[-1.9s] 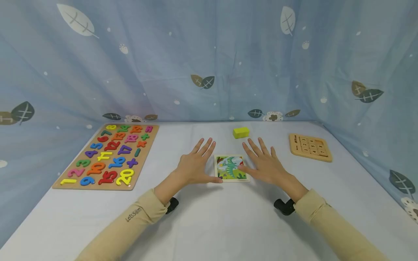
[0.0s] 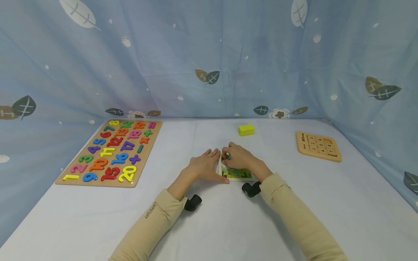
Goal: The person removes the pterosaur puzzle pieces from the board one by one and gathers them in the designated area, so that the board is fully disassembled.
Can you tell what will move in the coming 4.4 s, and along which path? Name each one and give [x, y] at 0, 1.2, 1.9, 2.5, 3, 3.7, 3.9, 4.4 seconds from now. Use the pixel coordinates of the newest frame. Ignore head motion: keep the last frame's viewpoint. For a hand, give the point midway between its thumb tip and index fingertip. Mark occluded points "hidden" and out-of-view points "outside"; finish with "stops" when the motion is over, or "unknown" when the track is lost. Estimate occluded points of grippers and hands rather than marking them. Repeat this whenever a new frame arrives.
puzzle piece with brown and green patch: [226, 156] [226, 156] [226, 155] [233, 152] [247, 153] [259, 151] stops
right hand: [221, 162] [220, 160] [221, 159] [227, 156] [242, 154] [255, 152] [256, 153] [256, 156]

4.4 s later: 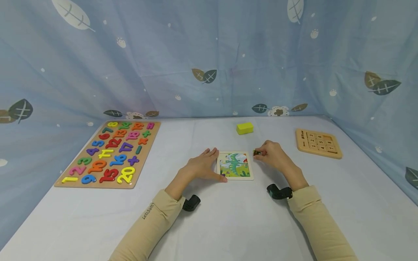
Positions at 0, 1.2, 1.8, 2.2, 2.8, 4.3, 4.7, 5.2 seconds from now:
right hand: [254, 155] [253, 152] [234, 154] [228, 158] [230, 159] [229, 158] [228, 160] [232, 157]

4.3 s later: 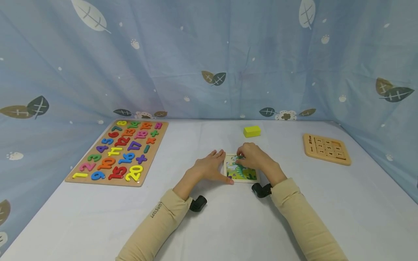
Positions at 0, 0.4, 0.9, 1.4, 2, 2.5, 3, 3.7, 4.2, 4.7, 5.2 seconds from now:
puzzle piece with teal pterosaur tip: [240, 157] [239, 158] [242, 156] [254, 155] [270, 155] [276, 157] [278, 158] [276, 159] hidden hidden hidden
right hand: [236, 160] [235, 162] [239, 159] [251, 157] [268, 158] [275, 160] [276, 161] [273, 157] [259, 155] [244, 157] [245, 162]

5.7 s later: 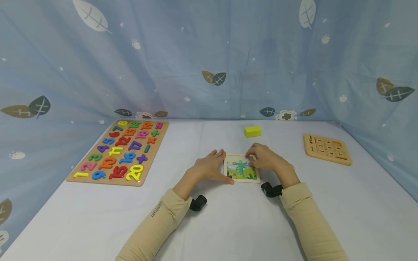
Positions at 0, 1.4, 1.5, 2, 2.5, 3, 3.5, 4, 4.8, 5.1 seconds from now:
pale blue puzzle piece with white and red marks: [250, 159] [250, 159] [249, 158] [250, 156] [258, 154] [268, 153] [280, 154] [290, 155] [292, 158] [292, 159]
right hand: [246, 161] [247, 161] [246, 160] [245, 160] [252, 156] [264, 155] [275, 157] [285, 158] [290, 161] [289, 161]

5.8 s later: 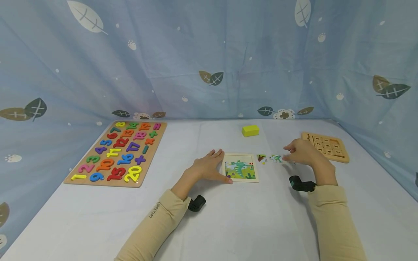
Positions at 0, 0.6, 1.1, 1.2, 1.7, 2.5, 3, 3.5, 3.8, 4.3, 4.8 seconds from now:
light blue puzzle piece with green edge: [230, 166] [230, 166] [230, 166] [230, 166] [230, 164] [230, 163] [237, 159] [252, 161] [259, 163] [265, 165] [265, 167]
right hand: [284, 155] [256, 155] [232, 163] [229, 163] [225, 168] [224, 168] [232, 165] [247, 167] [254, 169] [260, 171] [260, 172]

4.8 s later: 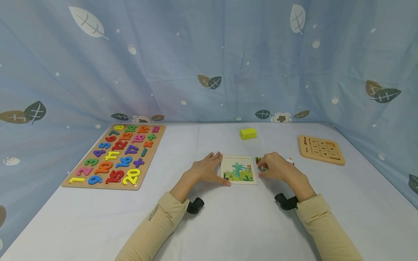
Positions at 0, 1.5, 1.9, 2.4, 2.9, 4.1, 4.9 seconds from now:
puzzle piece with teal pterosaur body: [238, 169] [238, 169] [238, 169] [238, 169] [238, 167] [237, 165] [245, 161]
right hand: [258, 174] [257, 171] [246, 167] [234, 168] [232, 169] [231, 169] [238, 165]

